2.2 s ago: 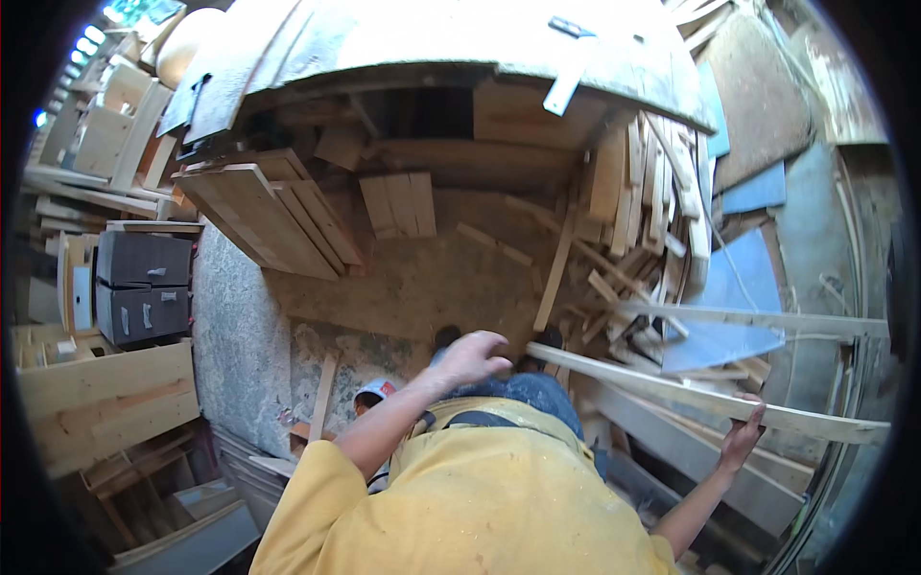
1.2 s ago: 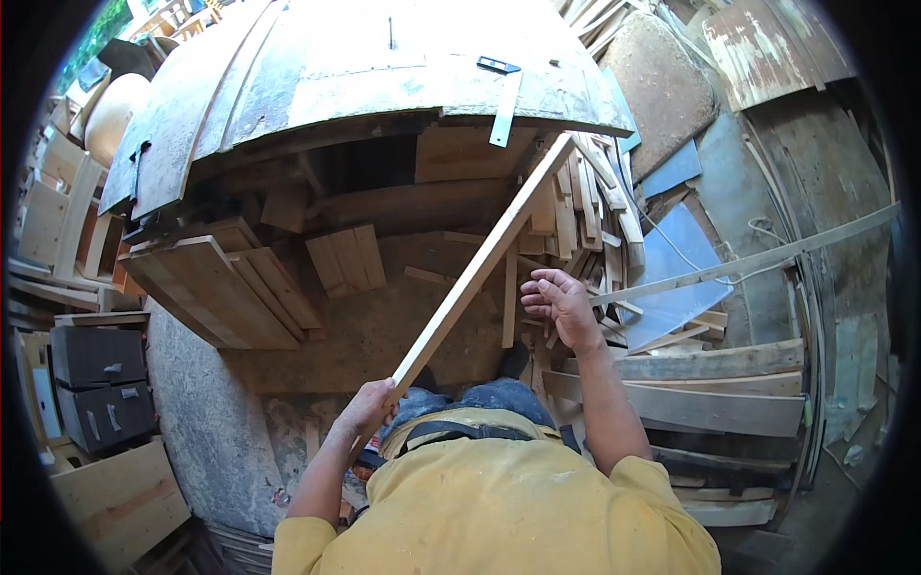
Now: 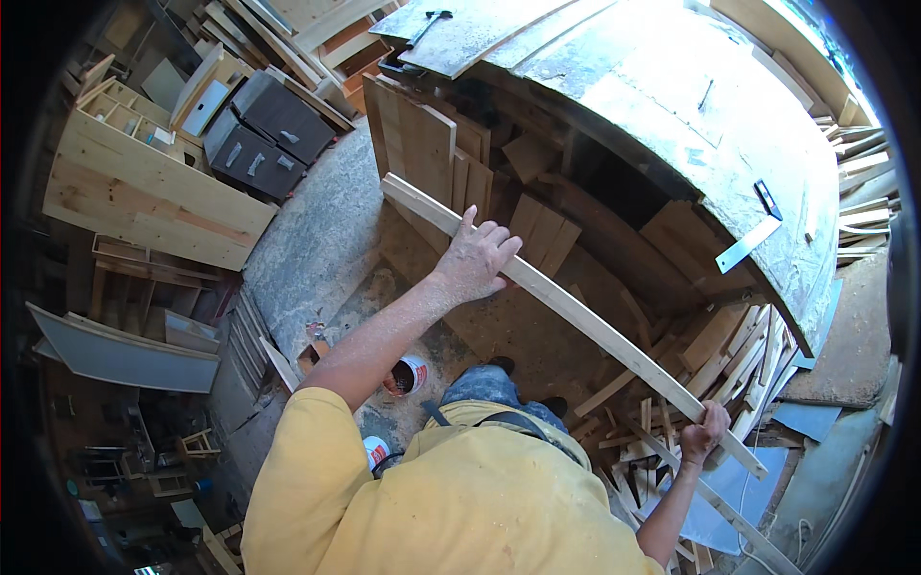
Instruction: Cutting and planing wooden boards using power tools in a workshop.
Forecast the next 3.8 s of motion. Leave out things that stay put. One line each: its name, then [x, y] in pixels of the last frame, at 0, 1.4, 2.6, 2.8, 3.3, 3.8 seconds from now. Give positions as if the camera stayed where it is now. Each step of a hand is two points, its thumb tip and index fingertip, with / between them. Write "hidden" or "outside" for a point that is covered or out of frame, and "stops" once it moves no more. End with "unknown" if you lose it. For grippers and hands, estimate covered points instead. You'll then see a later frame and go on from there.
long wooden strip: [583, 316] outside [460, 64] [554, 86] [692, 147] [732, 237]
try square with red and black handle: [754, 233] [758, 234] [483, 53] stops
left hand: [503, 279]/[516, 244] [484, 78]/[486, 94] [463, 59]/[492, 68] [556, 85]/[558, 89] [582, 77]/[583, 57] [601, 115]/[604, 102]
right hand: [703, 415]/[705, 407] [724, 258]/[719, 262] [493, 99]/[501, 66] [637, 145]/[651, 132] [762, 245]/[769, 236] [766, 292]/[767, 299]

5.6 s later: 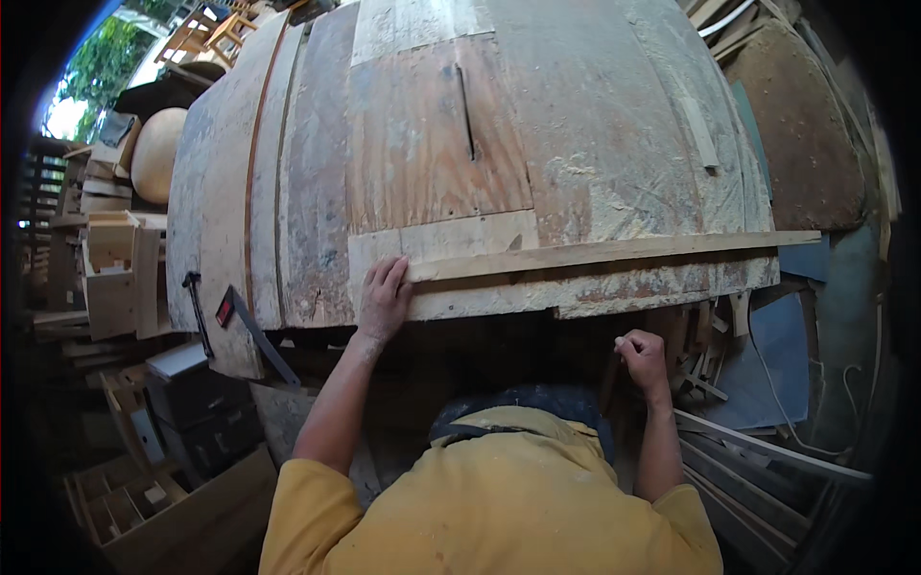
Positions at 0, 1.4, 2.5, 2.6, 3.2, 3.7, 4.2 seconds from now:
long wooden strip: [597, 253] [598, 173] [647, 221] [644, 229] [527, 252] [516, 216] [515, 185]
small wooden offcut: hidden hidden [315, 225] [311, 224] [289, 232] stops
left hand: [412, 286]/[408, 259] [450, 194]/[442, 174] [335, 241]/[312, 225] [356, 251]/[332, 230] [348, 288]/[336, 266] [434, 244]/[414, 223] [424, 206]/[406, 187]
right hand: [627, 347]/[630, 349] [576, 182]/[582, 159] [564, 241]/[574, 216] [554, 248]/[564, 223] [598, 264]/[610, 233] [607, 220]/[619, 196] [594, 186]/[605, 164]

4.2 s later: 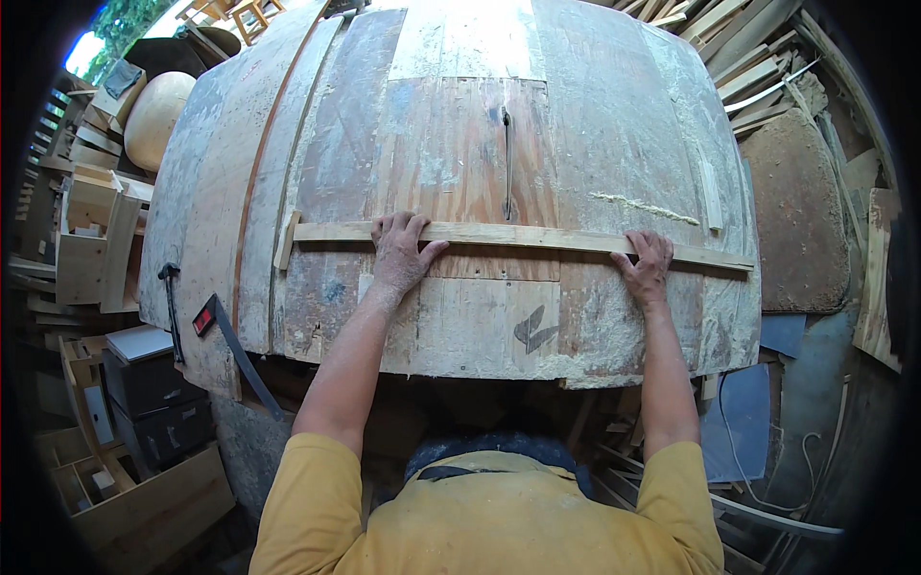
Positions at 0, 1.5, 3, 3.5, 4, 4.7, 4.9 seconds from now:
long wooden strip: [532, 237] [687, 225] [694, 242] stops
medium-length cut wooden strip: hidden [409, 265] [374, 368] [384, 383] [392, 378] [419, 360] [412, 365]
left hand: [442, 246]/[427, 221] [454, 300]/[438, 266] [375, 389]/[391, 393] [378, 407]/[405, 406] [383, 407]/[406, 406] [408, 382]/[435, 381] [405, 385]/[428, 388]
right hand: [614, 257]/[629, 237] [675, 230]/[689, 214] [653, 354]/[647, 345] [634, 356]/[628, 350] [618, 349]/[612, 344] [601, 419]/[597, 416] [593, 447]/[589, 443]

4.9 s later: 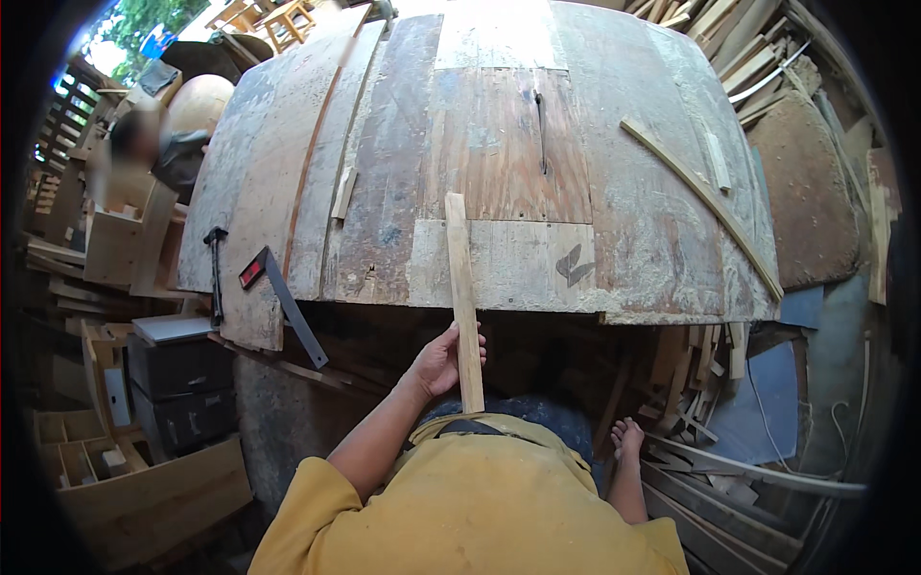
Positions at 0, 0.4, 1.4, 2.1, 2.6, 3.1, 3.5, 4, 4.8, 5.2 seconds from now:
medium-length cut wooden strip: [463, 302] [461, 335] [581, 565] outside outside outside outside outside outside outside
left hand: [455, 321]/[477, 327] [452, 347]/[452, 348] [561, 504]/[570, 497] outside outside outside outside outside outside outside
right hand: [628, 419]/[624, 417] [541, 475]/[539, 474] [447, 556]/[449, 552] outside outside outside outside outside outside outside

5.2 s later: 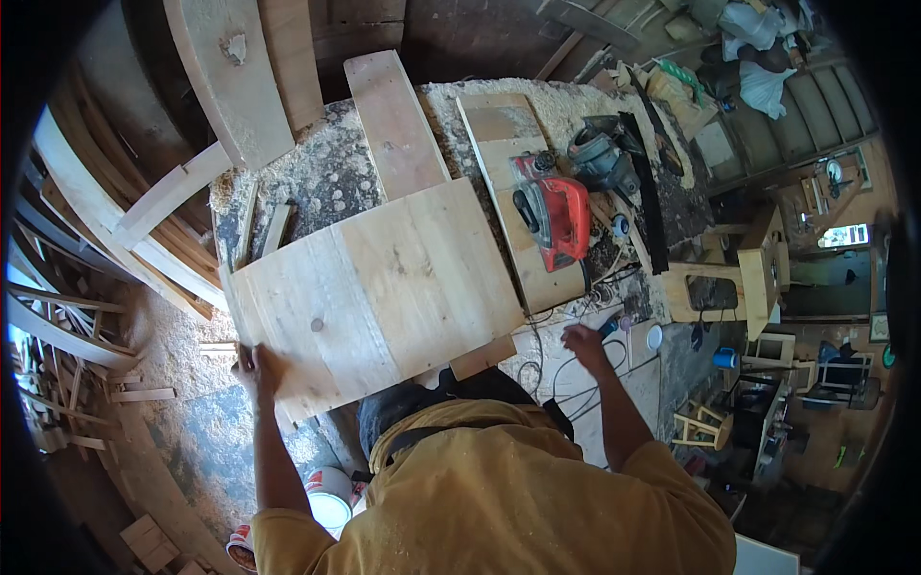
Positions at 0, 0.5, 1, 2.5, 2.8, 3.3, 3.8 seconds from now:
medium-length cut wooden strip: [249, 352] [259, 334] [265, 326] [263, 340] stops
tape measure: [620, 226] [620, 226] [620, 226] [521, 384] [443, 453] [431, 411] [545, 283]
left hand: [256, 347]/[244, 341] [274, 339]/[263, 332] [274, 340]/[258, 338] [509, 402]/[487, 365] [466, 440]/[452, 406] [429, 415]/[413, 391] [269, 425]/[265, 415]
right hand: [567, 336]/[565, 332] [634, 270]/[631, 269] [653, 233]/[653, 225] [528, 372]/[516, 360] [460, 420]/[453, 413] [423, 414]/[423, 410] [532, 275]/[533, 285]

